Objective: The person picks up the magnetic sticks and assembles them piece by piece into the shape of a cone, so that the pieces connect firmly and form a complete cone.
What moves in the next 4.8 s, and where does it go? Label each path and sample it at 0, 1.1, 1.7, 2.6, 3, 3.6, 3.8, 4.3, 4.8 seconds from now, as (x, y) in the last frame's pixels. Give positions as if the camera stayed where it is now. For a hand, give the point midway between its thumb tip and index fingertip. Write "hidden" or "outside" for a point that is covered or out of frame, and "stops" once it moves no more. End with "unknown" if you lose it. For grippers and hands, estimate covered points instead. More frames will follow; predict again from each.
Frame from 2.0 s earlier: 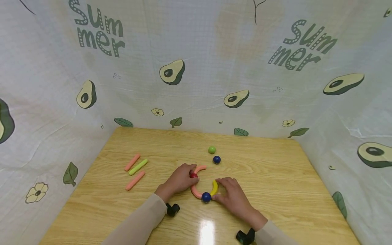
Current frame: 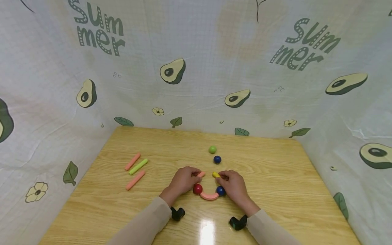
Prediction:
blue magnetic ball: (220, 191) (221, 191) (221, 191) (221, 191) (221, 191) (221, 192) (221, 190) (218, 184) (216, 178)
blue magnetic ball: (217, 160) (217, 160) (216, 158) (209, 170) (209, 170) (209, 171) (209, 171) (204, 168) (198, 167)
yellow curved magnetic stick: (217, 176) (217, 176) (217, 176) (217, 176) (217, 176) (218, 178) (219, 178) (213, 174) (209, 169)
pink curved magnetic stick: (201, 175) (200, 175) (200, 175) (201, 175) (200, 175) (200, 176) (200, 177) (196, 176) (192, 174)
right hand: (219, 179) (221, 160) (217, 159) (209, 172) (209, 172) (220, 181) (220, 186) (217, 182) (216, 179)

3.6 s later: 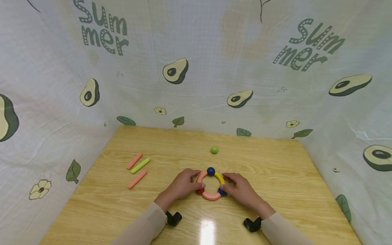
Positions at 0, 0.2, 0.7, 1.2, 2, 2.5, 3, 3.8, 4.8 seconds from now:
blue magnetic ball: (222, 192) (222, 190) (220, 185) (217, 178) stops
blue magnetic ball: (211, 171) (211, 171) (205, 168) (199, 167) stops
yellow curved magnetic stick: (220, 178) (221, 178) (215, 174) (210, 169) stops
pink curved magnetic stick: (202, 176) (202, 177) (197, 176) (194, 174) (193, 174) (192, 178) stops
pink straight magnetic stick: (137, 180) (137, 180) (137, 180) (137, 180) (137, 180) (137, 180) (138, 179) (144, 178) (159, 163)
left hand: (204, 180) (204, 183) (201, 183) (199, 189) (198, 190) (167, 178) (132, 177) (140, 180) (159, 167)

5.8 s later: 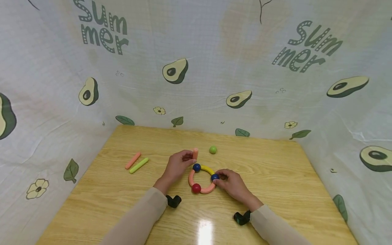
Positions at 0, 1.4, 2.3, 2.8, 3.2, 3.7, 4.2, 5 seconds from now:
red magnetic ball: (196, 189) (196, 189) (196, 189) (196, 189) (196, 187) (192, 182) (190, 179) (189, 180)
blue magnetic ball: (215, 178) (215, 178) (215, 179) (215, 179) (215, 179) (213, 185) (211, 187) (210, 187)
blue magnetic ball: (197, 167) (197, 167) (197, 167) (197, 167) (197, 168) (203, 167) stops
pink curved magnetic stick: (208, 190) (208, 190) (208, 190) (208, 190) (207, 191) (202, 192) (198, 190) (197, 190)
pink curved magnetic stick: (191, 177) (191, 177) (191, 177) (192, 175) (191, 177) (195, 171) stops
pink straight magnetic stick: (195, 154) (198, 159) (198, 160) (199, 160) (199, 160) (205, 159) stops
left hand: (196, 159) (200, 166) (200, 167) (196, 175) (196, 188) (194, 184) (192, 180) (142, 163)
right hand: (215, 180) (215, 180) (215, 181) (215, 181) (215, 181) (213, 188) (211, 190) (211, 190)

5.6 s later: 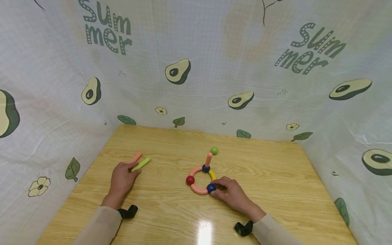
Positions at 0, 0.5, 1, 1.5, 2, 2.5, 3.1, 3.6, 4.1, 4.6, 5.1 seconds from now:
red magnetic ball: (190, 180) (190, 180) (190, 180) (190, 180) (190, 180) (191, 177) (192, 176) (194, 170) (194, 167) (197, 164) (197, 164)
blue magnetic ball: (211, 188) (211, 188) (211, 188) (211, 187) (211, 187) (207, 191) (206, 192) (200, 188) (198, 188) (192, 182) (191, 182)
blue magnetic ball: (206, 169) (206, 169) (206, 169) (206, 169) (206, 169) (208, 171) (211, 172) (213, 173) (213, 174) (213, 177) (212, 178)
yellow curved magnetic stick: (213, 176) (213, 176) (213, 176) (213, 176) (213, 176) (213, 179) (214, 183) (211, 186) (209, 186) (204, 185) (203, 186)
pink curved magnetic stick: (198, 191) (198, 191) (198, 191) (198, 191) (198, 191) (194, 190) (194, 188) (191, 182) (191, 179) (190, 170) (190, 170)
pink curved magnetic stick: (196, 170) (196, 170) (196, 170) (196, 170) (196, 170) (199, 169) (201, 169) (204, 167) stops
pink straight magnetic stick: (208, 160) (208, 160) (208, 160) (208, 160) (208, 160) (212, 162) (214, 164) (216, 165) (216, 167) (215, 169) (214, 171)
lime green straight magnetic stick: (141, 165) (150, 167) (173, 161) (189, 168) (191, 171) (190, 169) (192, 167) (194, 160) (196, 158) (198, 155) (198, 155)
left hand: (138, 169) (147, 170) (172, 166) (191, 173) (194, 178) (193, 178) (193, 176) (194, 168) (196, 183) (194, 184) (193, 184)
right hand: (212, 191) (211, 191) (212, 191) (211, 190) (211, 190) (210, 192) (215, 171) (213, 175) (213, 176) (214, 178) (212, 180)

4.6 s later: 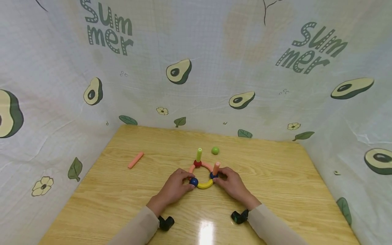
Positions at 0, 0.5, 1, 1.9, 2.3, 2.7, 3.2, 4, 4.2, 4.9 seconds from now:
pink straight magnetic stick: (136, 160) (136, 160) (136, 160) (136, 160) (137, 157) (137, 158) (137, 160) (168, 160) (181, 166) (191, 172)
left hand: (195, 184) (194, 184) (194, 183) (142, 156) (135, 158) (136, 161) (135, 163) (167, 165) (181, 171) (193, 176)

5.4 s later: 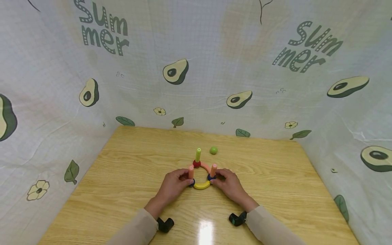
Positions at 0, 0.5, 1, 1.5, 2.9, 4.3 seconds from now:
right hand: (212, 180) (212, 183) (211, 186) (211, 187) (213, 151) (214, 145)

